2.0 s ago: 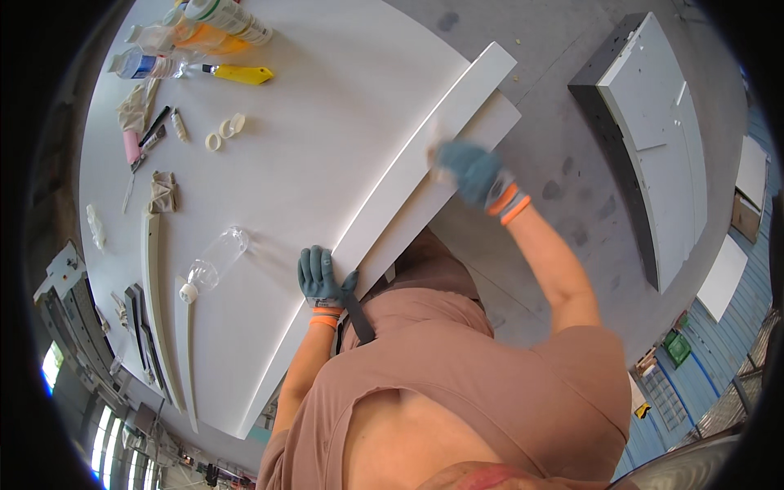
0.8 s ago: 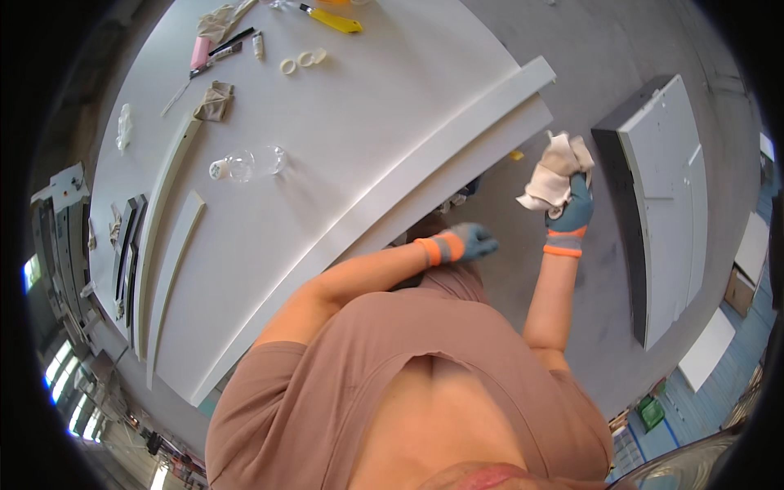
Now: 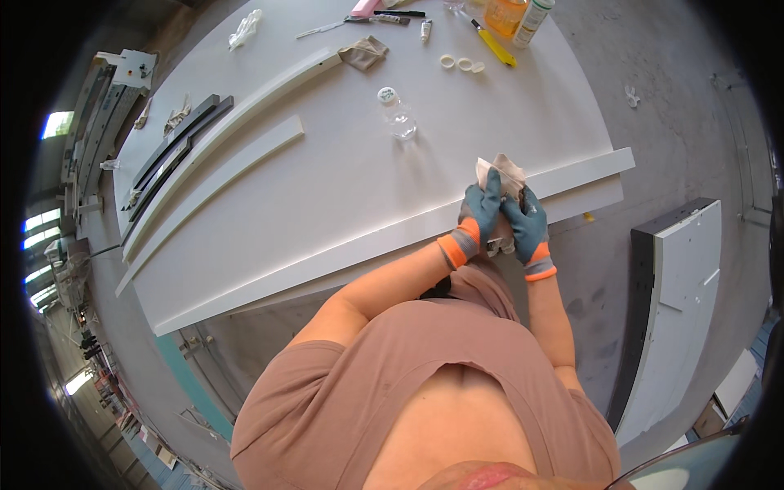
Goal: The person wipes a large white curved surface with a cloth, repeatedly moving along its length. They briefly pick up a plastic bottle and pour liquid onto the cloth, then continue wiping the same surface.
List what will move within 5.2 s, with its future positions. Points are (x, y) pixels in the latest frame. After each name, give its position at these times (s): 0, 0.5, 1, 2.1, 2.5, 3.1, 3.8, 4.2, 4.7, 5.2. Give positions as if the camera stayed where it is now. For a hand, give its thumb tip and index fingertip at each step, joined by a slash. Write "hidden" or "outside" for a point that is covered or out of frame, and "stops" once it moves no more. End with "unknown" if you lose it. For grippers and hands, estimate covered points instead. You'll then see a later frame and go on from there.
crumpled cream cloth: (502, 184) (470, 183) (412, 75) (435, 71) stops
folded tan cloth: (364, 53) (364, 53) (364, 53) (472, 135) (476, 167) (531, 184) (545, 187) (544, 195) stops
clear plastic bottle with white cap: (397, 115) (397, 115) (397, 115) (397, 115) (397, 115) (391, 110) (502, 209) (507, 214) (505, 216) (501, 215)
left hand: (495, 171)/(497, 185) (407, 154)/(402, 157) (359, 162)/(337, 156) (387, 153)/(371, 140) (471, 160)/(477, 163) (416, 121)/(384, 102) (513, 219)/(499, 216) (521, 221)/(501, 226) (521, 219)/(503, 227) (520, 214)/(502, 226)
right hand: (506, 196)/(504, 182) (479, 167)/(471, 165) (416, 61)/(427, 44) (494, 122)/(486, 120) (504, 151)/(481, 147) (543, 179)/(539, 167) (533, 204)/(555, 184) (559, 200)/(549, 186) (557, 198)/(545, 189) (561, 196)/(543, 185)

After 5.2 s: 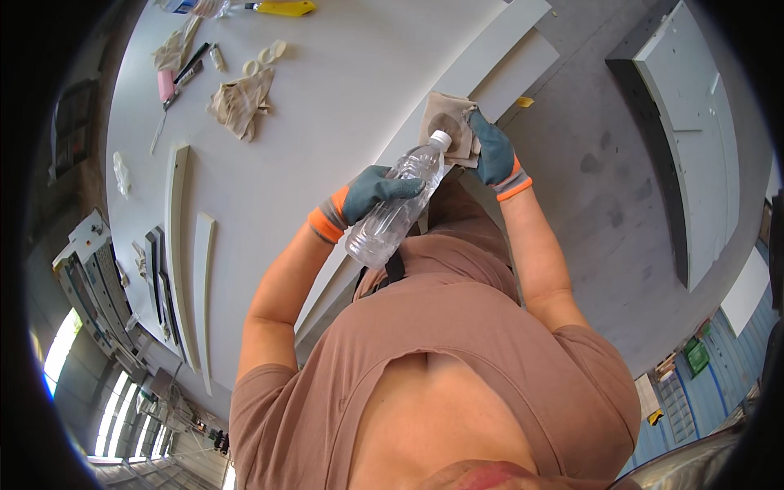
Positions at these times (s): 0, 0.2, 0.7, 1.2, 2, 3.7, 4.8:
folded tan cloth: (450, 127) (448, 123) (445, 84) (410, 88) (445, 81) (374, 188) (386, 154)
clear plastic bottle with white cap: (397, 202) (396, 200) (399, 196) (344, 167) (258, 202) stops
long white strip panel: (360, 225) (360, 225) (360, 225) (360, 225) (360, 225) (367, 214) (372, 210)
left hand: (421, 182)/(418, 194) (421, 182)/(418, 193) (435, 160)/(436, 163) (395, 170)/(350, 148) (288, 180)/(263, 176) (335, 213)/(323, 210) (334, 217)/(325, 212)
right hand: (473, 109)/(447, 106) (469, 111)/(445, 104) (460, 63)/(435, 71) (422, 55)/(390, 70) (461, 54)/(440, 56) (380, 191)/(369, 175) (384, 160)/(392, 140)

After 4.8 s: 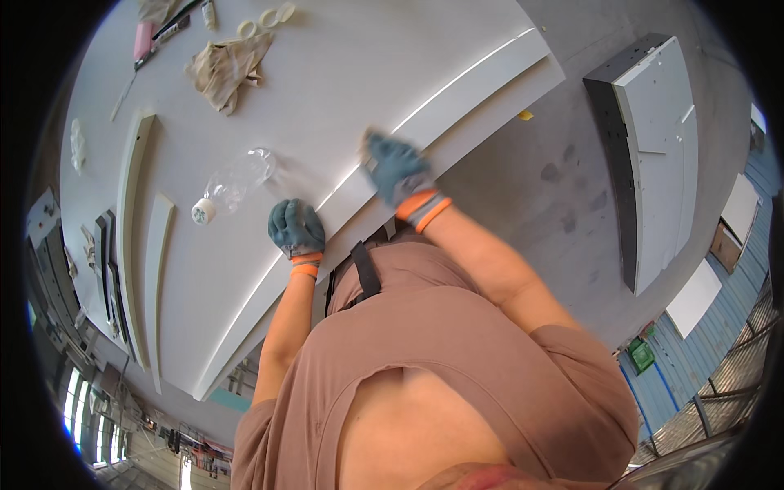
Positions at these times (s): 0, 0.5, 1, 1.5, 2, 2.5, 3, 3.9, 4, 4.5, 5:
folded tan cloth: (372, 146) (465, 79) (417, 115) (418, 101) (508, 38) (543, 34) (534, 29) (501, 55) (500, 55) (508, 50) (340, 184)
right hand: (371, 152)/(380, 132) (453, 88)/(458, 76) (418, 114)/(430, 107) (424, 107)/(421, 94) (507, 41)/(510, 36) (540, 37)/(541, 33) (537, 42)/(534, 35) (505, 58)/(501, 56) (505, 56)/(501, 55) (510, 52)/(509, 49) (339, 190)/(338, 180)

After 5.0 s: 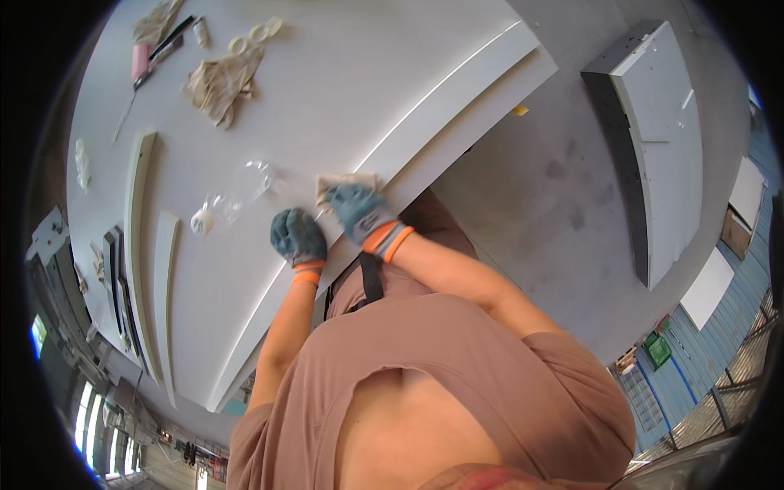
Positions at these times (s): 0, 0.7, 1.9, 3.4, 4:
crumpled cream cloth: (223, 85) hidden hidden (308, 232) (326, 212)
folded tan cloth: (341, 190) (363, 163) (311, 239) hidden hidden
long white strip panel: (347, 206) (323, 230) stops
left hand: (307, 214)/(300, 208) (247, 284)/(240, 282) (249, 299)/(240, 300) stops
right hand: (340, 196)/(338, 186) (357, 170)/(352, 156) (325, 225)/(325, 212) (313, 240)/(295, 230) (321, 223)/(312, 207)

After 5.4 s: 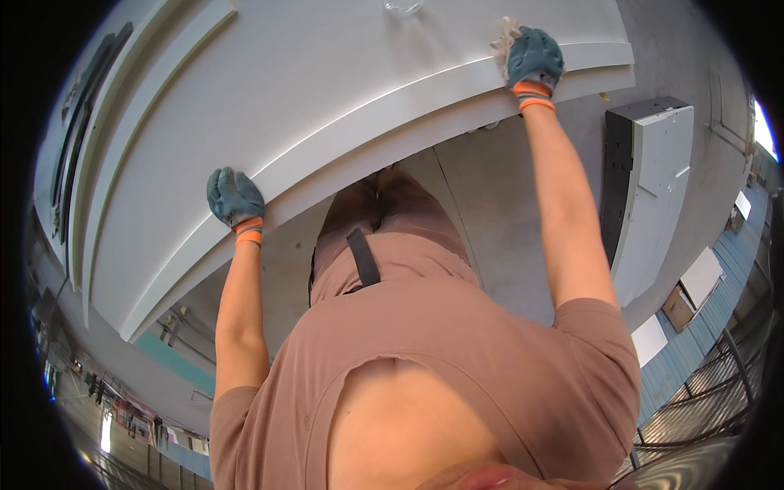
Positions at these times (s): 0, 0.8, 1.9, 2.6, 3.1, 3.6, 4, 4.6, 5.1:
crumpled cream cloth: (514, 51) (504, 53) (350, 121) (350, 121) (375, 117) (275, 176) (359, 131) (395, 123) (258, 213)
long white strip panel: (386, 113) (392, 108) hidden (396, 106) (406, 114) (404, 116) (404, 112) (402, 111) (394, 121)
right hand: (504, 38)/(508, 36) (494, 38)/(505, 34) (478, 70)/(489, 73) (454, 38)/(462, 33) (450, 39)/(451, 39) (442, 42)/(448, 41) (444, 41)/(450, 39) (439, 41)/(447, 39) (454, 39)/(459, 38)

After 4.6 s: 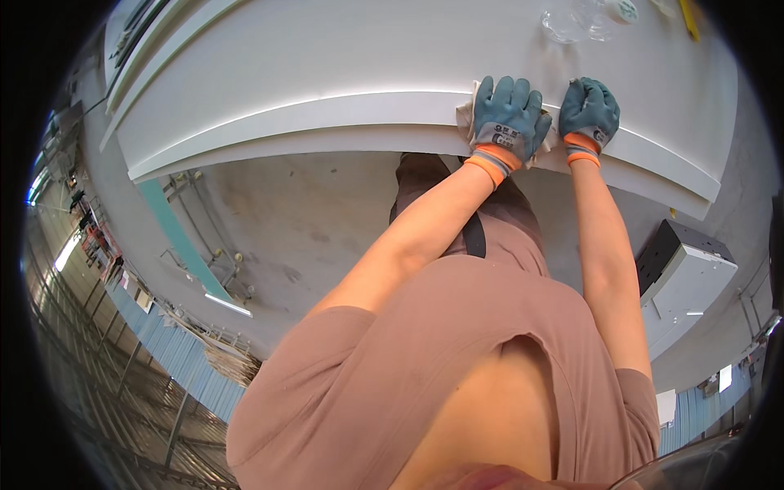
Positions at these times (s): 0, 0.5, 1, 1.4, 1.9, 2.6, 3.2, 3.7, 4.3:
crumpled cream cloth: (492, 122) (322, 126) (426, 119) (477, 119) (335, 111) (345, 109) stops
left hand: (541, 118)/(531, 98) (309, 99)/(301, 94) (449, 110)/(439, 90) (483, 104)/(473, 79) (321, 89)/(308, 77) (325, 87)/(312, 77) stops
right hand: (574, 80)/(581, 83) (587, 87)/(591, 89) (590, 85)/(595, 88) (589, 85)/(592, 85) (529, 98)/(531, 94) (465, 113)/(474, 111) (463, 114)/(472, 114) (463, 114)/(473, 114) (430, 114)/(441, 112)

